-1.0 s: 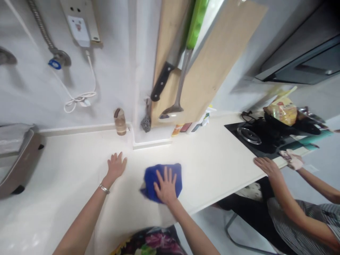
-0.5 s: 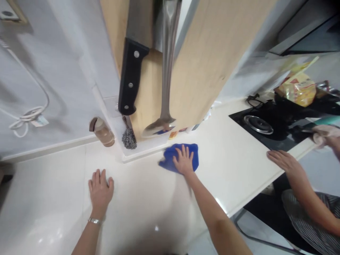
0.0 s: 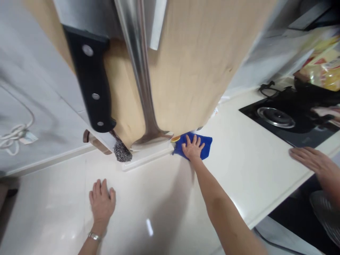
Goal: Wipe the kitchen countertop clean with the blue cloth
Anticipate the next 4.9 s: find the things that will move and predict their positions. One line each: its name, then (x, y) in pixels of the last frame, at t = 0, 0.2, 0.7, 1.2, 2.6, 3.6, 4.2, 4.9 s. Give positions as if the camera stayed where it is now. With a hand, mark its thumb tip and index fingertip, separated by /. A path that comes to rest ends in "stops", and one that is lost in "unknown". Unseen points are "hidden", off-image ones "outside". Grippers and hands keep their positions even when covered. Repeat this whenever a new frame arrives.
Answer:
blue cloth: (193, 146) (194, 151) (161, 198) (159, 222) (116, 239) (172, 178) (156, 210) (108, 195)
left hand: (112, 189)/(106, 178) (111, 190)/(106, 181) (110, 194)/(106, 184) (149, 210)/(148, 197) (120, 229)/(116, 212) (185, 185)/(186, 170) (165, 209)/(165, 192) (115, 187)/(114, 175)
right hand: (185, 144)/(188, 136) (185, 150)/(188, 141) (154, 199)/(156, 184) (167, 225)/(165, 210) (184, 238)/(181, 224) (191, 236)/(185, 220) (191, 236)/(185, 223) (190, 237)/(187, 223)

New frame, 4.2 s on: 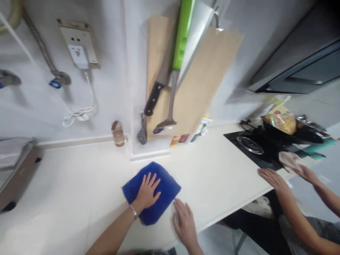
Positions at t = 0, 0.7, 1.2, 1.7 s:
blue cloth: (151, 192) (114, 176) (113, 166) (110, 180)
left hand: (159, 192)/(160, 180) (121, 170)/(122, 161) (122, 162)/(124, 156) (117, 178)/(119, 168)

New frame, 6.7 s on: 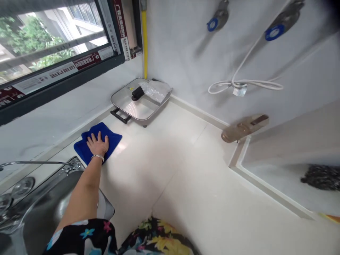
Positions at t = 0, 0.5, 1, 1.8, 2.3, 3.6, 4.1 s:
blue cloth: (98, 143) (114, 171) (169, 197) (230, 201) (192, 157) (200, 161) (232, 234)
left hand: (106, 137)/(98, 134) (126, 169)/(123, 158) (182, 206)/(187, 188) (247, 222)/(256, 211) (206, 161)/(207, 150) (215, 171)/(218, 159) (251, 252)/(261, 247)

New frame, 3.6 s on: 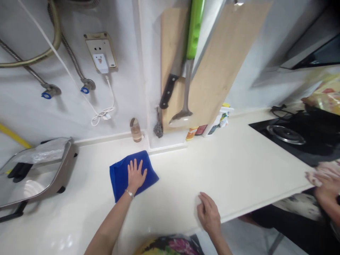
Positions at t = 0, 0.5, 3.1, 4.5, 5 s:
blue cloth: (133, 174) (175, 198) (199, 169) (206, 150) (207, 166)
left hand: (145, 170)/(141, 161) (186, 195)/(188, 186) (139, 182)/(136, 175) unknown
right hand: (201, 205)/(199, 196) (188, 197)/(187, 185) (192, 172)/(194, 160) (196, 144)/(200, 139) (196, 160)/(201, 154)

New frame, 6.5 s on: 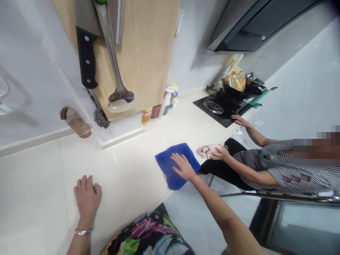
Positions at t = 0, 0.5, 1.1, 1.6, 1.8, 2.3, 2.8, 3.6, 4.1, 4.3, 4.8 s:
blue cloth: (177, 164) (182, 162) (145, 189) (165, 170) (167, 162) (141, 157) (116, 183) (166, 182) (135, 209) (126, 216) (87, 232)
left hand: (96, 185)/(92, 176) (96, 186)/(92, 178) (95, 187)/(93, 179) (46, 217)/(33, 212) (45, 219)/(31, 214) (47, 220)/(32, 215) (45, 222)/(32, 217) outside outside outside outside
right hand: (173, 167)/(170, 157) (174, 163)/(177, 154) (131, 198)/(133, 180) (156, 173)/(156, 162) (156, 161)/(159, 151) (127, 159)/(131, 148) (102, 197)/(100, 181) (163, 196)/(152, 190) (128, 235)/(110, 233) (114, 250)/(95, 247) outside

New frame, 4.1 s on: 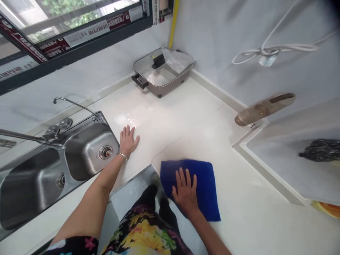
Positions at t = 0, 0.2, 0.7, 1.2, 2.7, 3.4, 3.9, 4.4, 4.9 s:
blue cloth: (190, 189) (184, 180) (169, 150) (170, 136) (170, 130) stops
thin curved metal faucet spout: (73, 103) (73, 103) (73, 103) (73, 103) (73, 103) (69, 106) (69, 109) (71, 112) (81, 111)
left hand: (139, 137)/(134, 128) (139, 139)/(134, 130) (132, 158)/(134, 150) (100, 187)/(105, 180) (79, 207)/(84, 200) stops
right hand: (175, 187)/(177, 172) (167, 177)/(170, 163) (153, 146)/(158, 136) (154, 131)/(161, 124) (96, 121)/(93, 116) (60, 106)/(66, 110) (53, 109)/(67, 113) (57, 110)/(64, 116) (96, 126)/(98, 124)

